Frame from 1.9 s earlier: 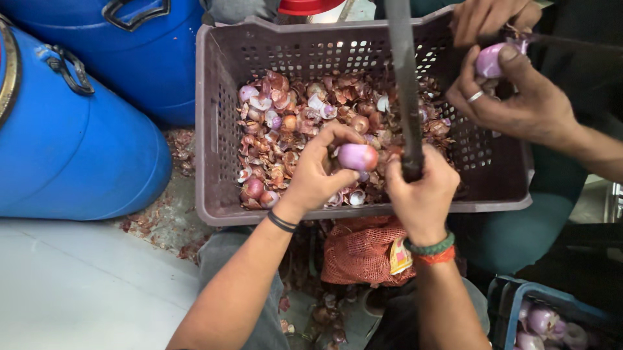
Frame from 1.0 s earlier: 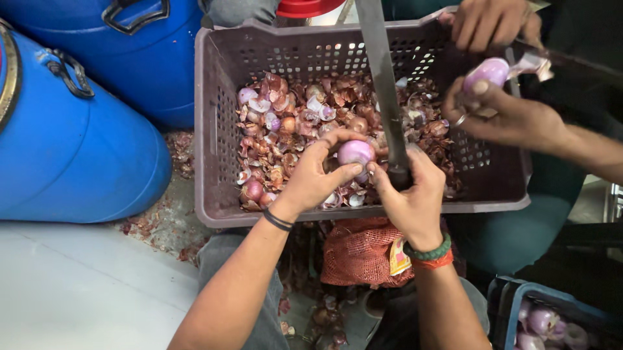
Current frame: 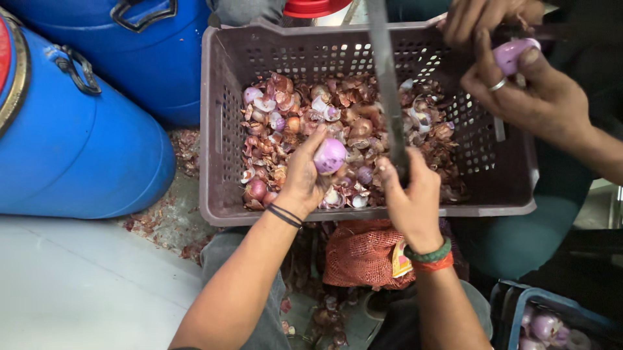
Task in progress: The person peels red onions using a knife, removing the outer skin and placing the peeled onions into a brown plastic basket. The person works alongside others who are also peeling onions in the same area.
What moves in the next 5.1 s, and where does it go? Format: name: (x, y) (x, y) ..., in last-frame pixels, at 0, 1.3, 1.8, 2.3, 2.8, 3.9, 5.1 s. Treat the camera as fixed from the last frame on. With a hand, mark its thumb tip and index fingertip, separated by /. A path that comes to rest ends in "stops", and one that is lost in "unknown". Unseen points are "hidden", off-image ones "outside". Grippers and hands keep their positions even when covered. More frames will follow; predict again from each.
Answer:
long steel knife: (387, 86) (333, 102) (345, 126) (348, 105) (347, 105) (335, 86) (329, 85)
peeled purple onion: (330, 156) (587, 301) hidden hidden hidden hidden hidden
red-skinned onion: (256, 189) (256, 189) hidden hidden hidden (346, 145) (354, 155)
left hand: (321, 123)/(335, 135) (552, 300)/(532, 242) (270, 180)/(268, 174) (269, 192)/(269, 185) (266, 195)/(277, 184) (324, 125)/(346, 127) (356, 142)/(370, 140)
right hand: (382, 160)/(389, 159) (371, 180)/(379, 152) (378, 184)/(384, 149) (376, 182)/(382, 156) (376, 181)/(385, 151) (349, 179)/(366, 136) (354, 186)/(368, 137)

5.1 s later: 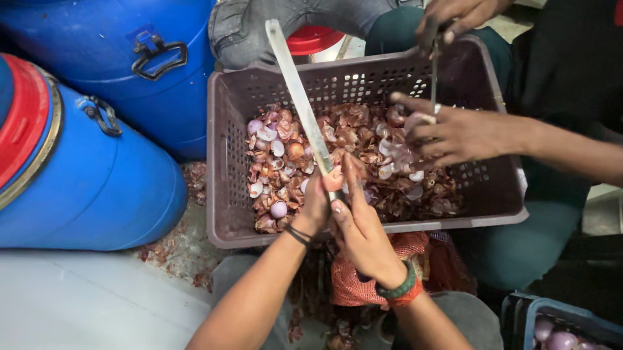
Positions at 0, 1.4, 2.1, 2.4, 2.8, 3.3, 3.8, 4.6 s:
long steel knife: (307, 118) (368, 106) (355, 108) (355, 109) (338, 110) (377, 108) (343, 103) (389, 105)
red-skinned onion: (333, 179) (333, 154) (338, 156) (348, 169) (347, 173) (353, 172) (352, 166) (338, 170)
left hand: (338, 167)/(352, 163) (317, 148)/(329, 131) (321, 151)/(339, 138) (345, 171)/(357, 158) (357, 187)/(356, 156) (344, 179)/(352, 150) (346, 168)/(353, 147) (339, 174)/(346, 148)
right hand: (336, 209)/(347, 161) (359, 195)/(380, 160) (364, 195)/(372, 172) (360, 194)/(369, 177) (370, 191)/(372, 184) (382, 177)/(385, 169) (375, 181)/(378, 180) (387, 180)/(394, 166)

